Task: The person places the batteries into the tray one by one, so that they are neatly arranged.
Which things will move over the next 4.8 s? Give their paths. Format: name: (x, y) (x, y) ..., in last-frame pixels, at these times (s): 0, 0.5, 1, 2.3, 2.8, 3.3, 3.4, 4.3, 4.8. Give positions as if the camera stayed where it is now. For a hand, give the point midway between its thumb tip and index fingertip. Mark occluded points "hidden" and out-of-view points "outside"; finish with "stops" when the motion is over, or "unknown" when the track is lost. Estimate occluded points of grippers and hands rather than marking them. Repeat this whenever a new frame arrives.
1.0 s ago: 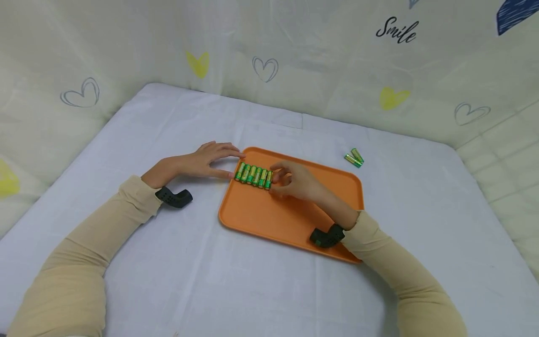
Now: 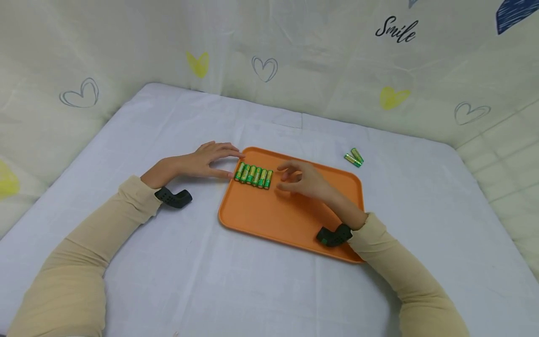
right hand: (284, 178) (298, 178) (315, 171) (363, 158) stops

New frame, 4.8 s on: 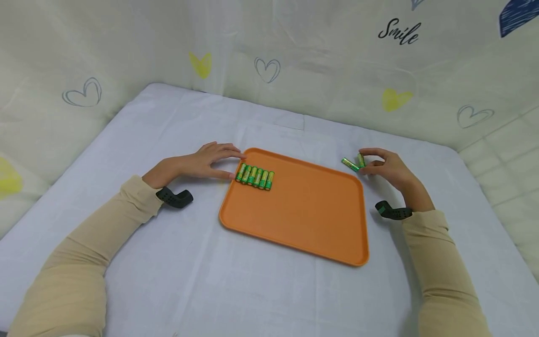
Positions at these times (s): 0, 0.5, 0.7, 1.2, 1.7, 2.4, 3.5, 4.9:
green and yellow battery: (361, 161) (355, 158) (350, 157) (334, 160) (321, 170) (299, 178) (274, 183) (275, 183)
right hand: (367, 160) (360, 159) (357, 159) (341, 162) (328, 171) (306, 180) (279, 182) (294, 177)

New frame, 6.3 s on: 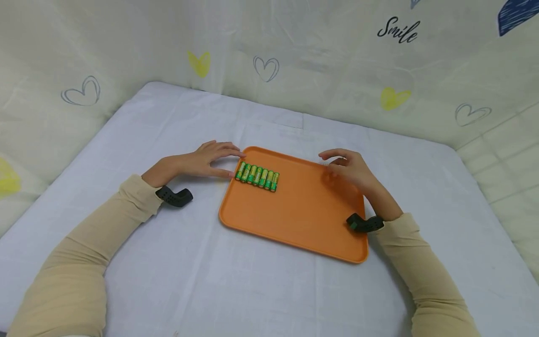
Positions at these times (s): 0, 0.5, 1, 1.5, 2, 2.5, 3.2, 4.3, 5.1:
green and yellow battery: (348, 163) (348, 163) (348, 163) (348, 164) (348, 163) (350, 163) (352, 161) (330, 163) (309, 172)
right hand: (330, 161) (346, 159) (358, 161) (357, 164) (356, 163) (358, 164) (358, 161) (337, 164) (316, 173)

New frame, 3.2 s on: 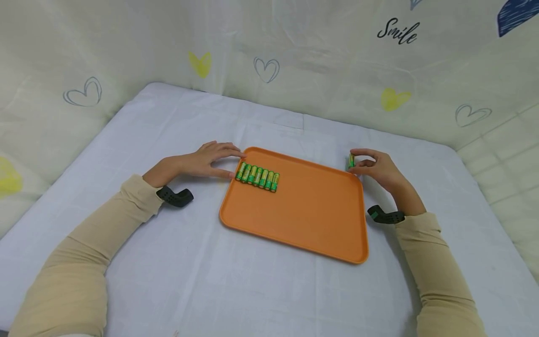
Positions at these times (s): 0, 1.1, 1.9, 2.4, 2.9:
green and yellow battery: (352, 161) (330, 164) (309, 172) (293, 180) (282, 184)
right hand: (358, 161) (337, 164) (316, 173) (300, 181) (289, 186)

